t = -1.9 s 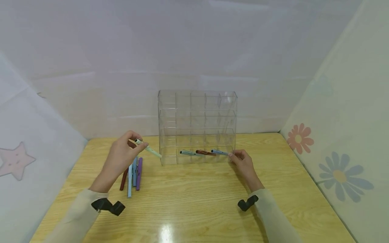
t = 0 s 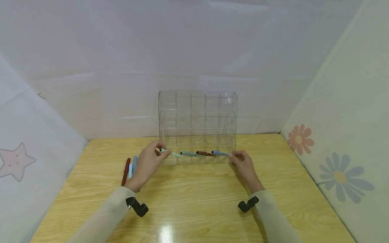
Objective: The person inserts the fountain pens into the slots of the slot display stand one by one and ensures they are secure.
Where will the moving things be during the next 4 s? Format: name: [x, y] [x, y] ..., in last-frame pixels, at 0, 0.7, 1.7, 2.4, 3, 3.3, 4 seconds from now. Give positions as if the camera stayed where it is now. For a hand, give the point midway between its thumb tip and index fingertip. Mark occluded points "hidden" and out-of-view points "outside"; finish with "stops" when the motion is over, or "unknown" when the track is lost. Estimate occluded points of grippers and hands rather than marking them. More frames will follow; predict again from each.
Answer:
left hand: [164, 150] [166, 153] [154, 154] [134, 158] [124, 161] [120, 162] [118, 164]

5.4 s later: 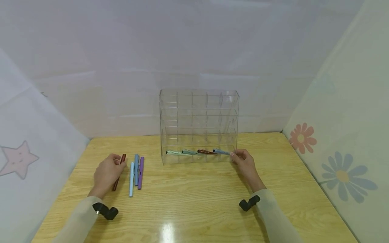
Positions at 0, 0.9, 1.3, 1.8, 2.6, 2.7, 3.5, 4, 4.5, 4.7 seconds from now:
dark red fountain pen: [119, 173] [120, 167] [122, 162] [130, 155] [144, 150] [146, 150] [155, 152] [157, 153] [160, 154] [162, 154]
left hand: [118, 162] [114, 153] [115, 149] [120, 148] [132, 148] [134, 148] [145, 152] [149, 153] stops

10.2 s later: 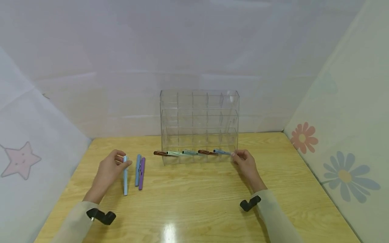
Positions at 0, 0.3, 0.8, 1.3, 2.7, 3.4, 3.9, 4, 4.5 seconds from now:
light blue fountain pen: [125, 175] [124, 175] [127, 171] [133, 165] [156, 156] [167, 144] [178, 139] [181, 138] [191, 132]
left hand: [123, 159] [123, 158] [120, 156] [122, 154] [139, 154] [153, 144] [165, 139] [168, 138] [179, 131]

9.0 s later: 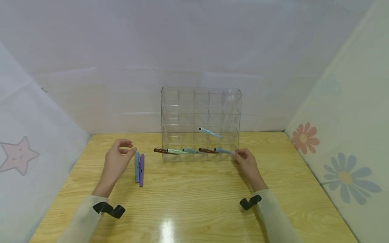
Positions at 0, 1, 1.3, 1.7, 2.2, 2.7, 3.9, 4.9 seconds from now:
slate blue fountain pen: [137, 167] [137, 167] [137, 167] [138, 167] [135, 168] [133, 169] [129, 159] [129, 142]
left hand: [129, 145] [128, 158] [129, 157] [131, 156] [131, 157] [130, 156] [126, 145] [118, 139]

